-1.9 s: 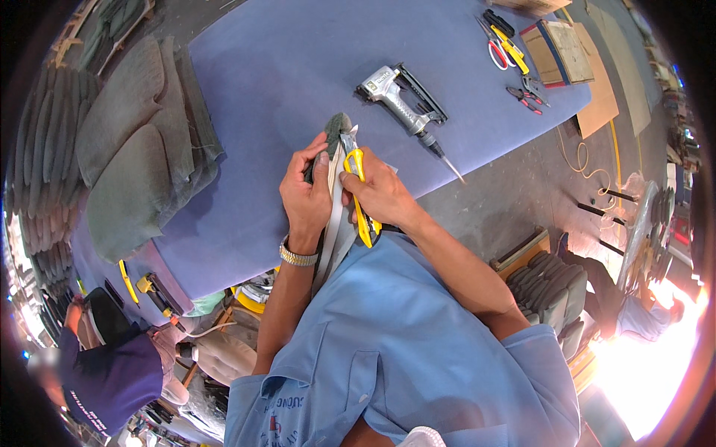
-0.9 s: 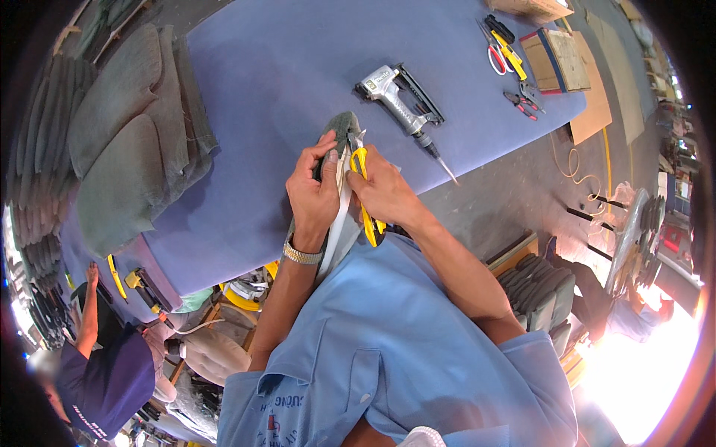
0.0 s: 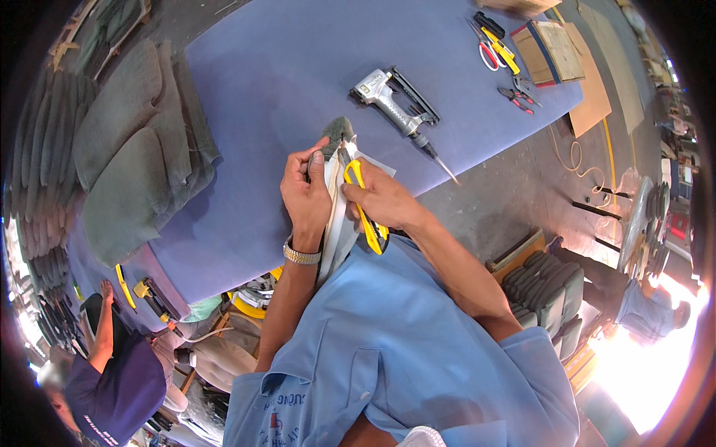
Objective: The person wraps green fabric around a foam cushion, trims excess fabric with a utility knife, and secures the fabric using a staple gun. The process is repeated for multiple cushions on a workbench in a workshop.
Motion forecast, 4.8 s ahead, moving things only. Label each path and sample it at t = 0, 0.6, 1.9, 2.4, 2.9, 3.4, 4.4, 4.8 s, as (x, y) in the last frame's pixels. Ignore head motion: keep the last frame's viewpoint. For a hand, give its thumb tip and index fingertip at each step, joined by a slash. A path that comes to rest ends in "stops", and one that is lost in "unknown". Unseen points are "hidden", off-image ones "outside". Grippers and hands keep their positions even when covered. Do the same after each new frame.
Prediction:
green fabric-covered foam cushion: (337, 203) (345, 203) (324, 217) (299, 215) (262, 155) (302, 139) (282, 103) (299, 120)
yellow utility knife: (364, 201) (435, 154) (441, 130) (431, 56) stops
silver pneumatic staple gun: (394, 104) (394, 104) (394, 104) (394, 104) (398, 88) (408, 86) stops
left hand: (316, 155)/(319, 152) (342, 161)/(337, 144) (343, 109)/(351, 125) (288, 114)/(289, 144) (141, 112)/(171, 129) (107, 165)/(141, 140) (266, 192)/(259, 176) (266, 202)/(274, 178)
right hand: (344, 187)/(345, 182) (416, 140)/(420, 136) (431, 124)/(433, 120) (380, 126)/(378, 115) (362, 105)/(368, 83) (353, 107)/(352, 98) (310, 40)/(325, 11) (304, 149)/(298, 133)

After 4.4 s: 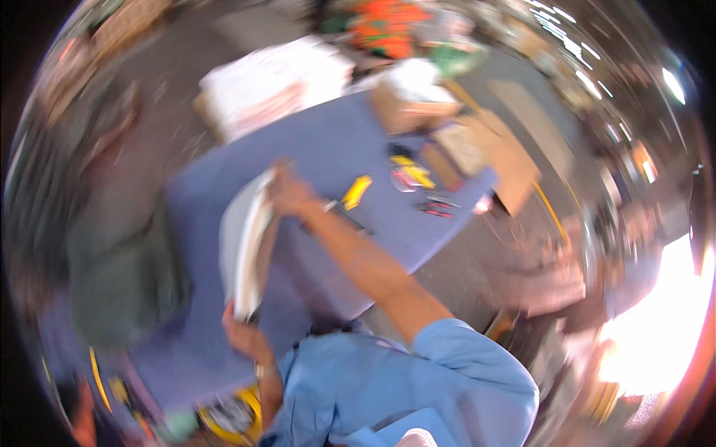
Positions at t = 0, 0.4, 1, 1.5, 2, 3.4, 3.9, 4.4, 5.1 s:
green fabric-covered foam cushion: (249, 244) (264, 259) (249, 259) (244, 251) (243, 249) (249, 251) (262, 250) (273, 251) (275, 249)
silver pneumatic staple gun: (341, 218) (341, 218) (341, 218) (341, 218) (341, 218) (350, 217) (346, 251) (302, 314) (296, 320)
left hand: (238, 315)/(233, 302) (239, 321)/(245, 305) (254, 321)/(238, 315) (265, 318)/(243, 306) (258, 322)/(240, 308) (263, 302)/(246, 301) (274, 305)/(250, 304) (289, 318)/(257, 308) (292, 326)/(259, 311)
right hand: (270, 190)/(281, 164) (269, 281)/(265, 269) (249, 307)/(261, 305) (249, 299)/(263, 299) (251, 303)/(266, 305) (358, 237)/(358, 215) (348, 248)/(349, 242) (315, 329)/(313, 314) (316, 328)/(304, 313)

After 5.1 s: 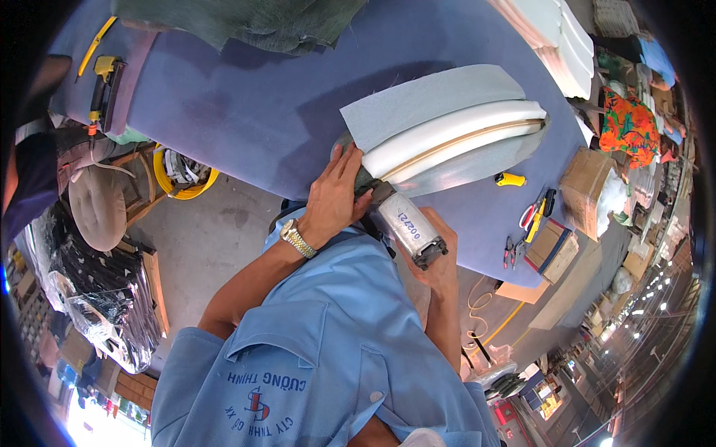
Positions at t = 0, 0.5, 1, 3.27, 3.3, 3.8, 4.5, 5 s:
green fabric-covered foam cushion: (445, 132) (441, 131) (442, 118) (487, 159) (485, 171) (487, 252) (448, 304) (389, 299)
yellow utility knife: (510, 179) (510, 179) (510, 179) (510, 179) (510, 179) (510, 179) (494, 156) (501, 167)
silver pneumatic staple gun: (405, 226) (394, 218) (396, 235) (493, 262) (493, 261) (487, 262) (483, 274) (483, 274)
left hand: (363, 193)/(357, 149) (358, 199)/(356, 147) (353, 173)/(348, 133) (395, 191)/(401, 143) (402, 196)/(412, 144) (526, 219)/(562, 192) (478, 274)/(504, 251) (358, 282)/(314, 286)
right hand: (397, 239)/(405, 216) (382, 234)/(389, 213) (376, 226)/(387, 198) (449, 198)/(468, 179) (448, 197)/(467, 178) (452, 184)/(462, 168) (494, 151)/(498, 145) (520, 154)/(516, 154)

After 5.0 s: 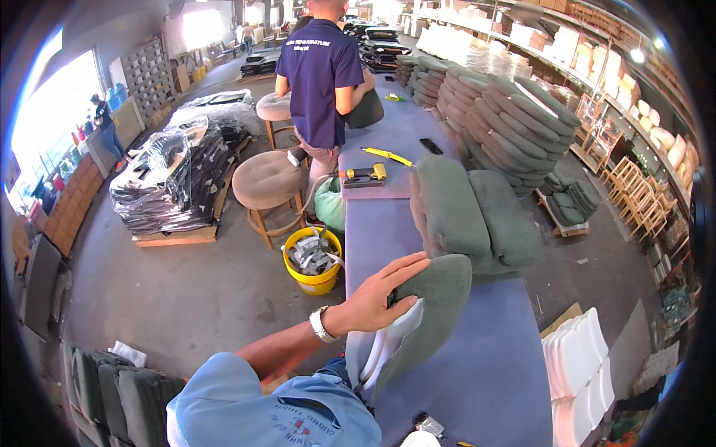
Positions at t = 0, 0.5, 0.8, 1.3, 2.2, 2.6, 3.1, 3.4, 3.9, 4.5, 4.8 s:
green fabric-covered foam cushion: (412, 322) (421, 340) (427, 366) (441, 372) (490, 343) (497, 350) (508, 353) (509, 345) (517, 332) (471, 368) (471, 369)
yellow utility knife: (464, 444) (446, 421) (464, 409) (518, 347) (515, 356) (518, 373) (523, 375) (524, 369) (528, 361) (534, 351) (540, 346)
left hand: (413, 302)/(430, 263) (425, 336)/(452, 303) (437, 362)/(472, 352) (454, 374)/(487, 357) outside outside outside outside outside/(408, 440) (469, 370)/(480, 353) (468, 370)/(476, 359)
right hand: outside (464, 407)/(460, 403) (484, 394)/(485, 389) (512, 334)/(515, 322) (518, 343)/(521, 327) (518, 361)/(521, 349) (519, 363)/(521, 362) (517, 360)/(521, 355) (519, 361)/(523, 354) (529, 333)/(529, 324) (533, 329)/(532, 322)

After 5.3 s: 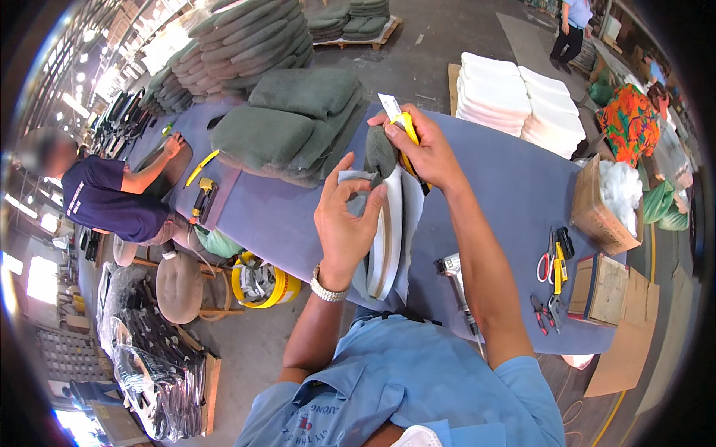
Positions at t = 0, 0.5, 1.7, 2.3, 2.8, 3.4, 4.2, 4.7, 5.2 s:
green fabric-covered foam cushion: (387, 212) (395, 204) (386, 203) (380, 198) (338, 210) (302, 255) (344, 247) (337, 253) (341, 254)
yellow utility knife: (404, 134) (470, 185) (394, 202) (391, 214) (501, 268) (508, 277) stops
left hand: (379, 191)/(367, 188) (383, 176)/(377, 181) (374, 185)/(372, 192) (360, 182)/(360, 187) (279, 214)/(277, 217) (252, 295)/(254, 302) (293, 256)/(291, 259) (324, 281)/(322, 283) (283, 297)/(287, 299)
right hand: (387, 125)/(380, 123) (451, 160)/(446, 155) (388, 210)/(400, 208) (383, 220)/(396, 212) (498, 266)/(507, 256) (381, 256)/(382, 267) (435, 204)/(436, 198) (440, 317)/(440, 315) (433, 324)/(440, 329)

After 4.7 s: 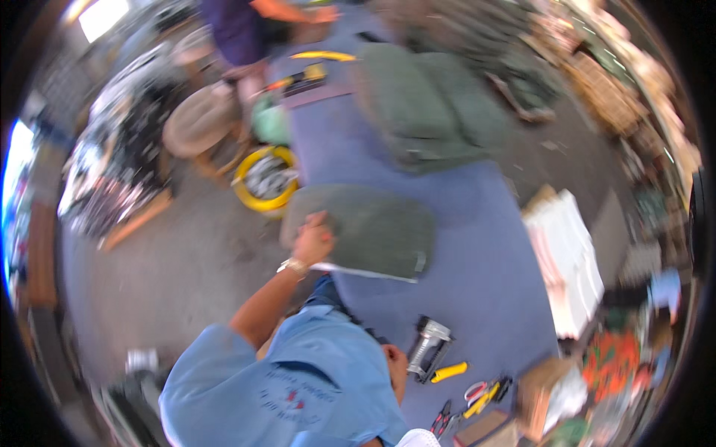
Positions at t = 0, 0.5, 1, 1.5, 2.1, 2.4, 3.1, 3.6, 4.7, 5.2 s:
left hand: (330, 240)/(326, 240) (286, 219)/(286, 223) (263, 163)/(264, 168) (309, 235)/(309, 229) (291, 246)/(293, 241) (287, 250)/(290, 247) (281, 248)/(283, 249) (264, 252)/(268, 252) (271, 224)/(271, 222) (228, 249)/(245, 241)
right hand: (380, 350)/(380, 349) (373, 352)/(373, 359) (312, 318)/(309, 319) (293, 306)/(291, 309) (289, 297)/(294, 303) (297, 298)/(300, 302) (294, 320)/(287, 323) (285, 322)/(279, 331) (311, 355)/(298, 353) unknown

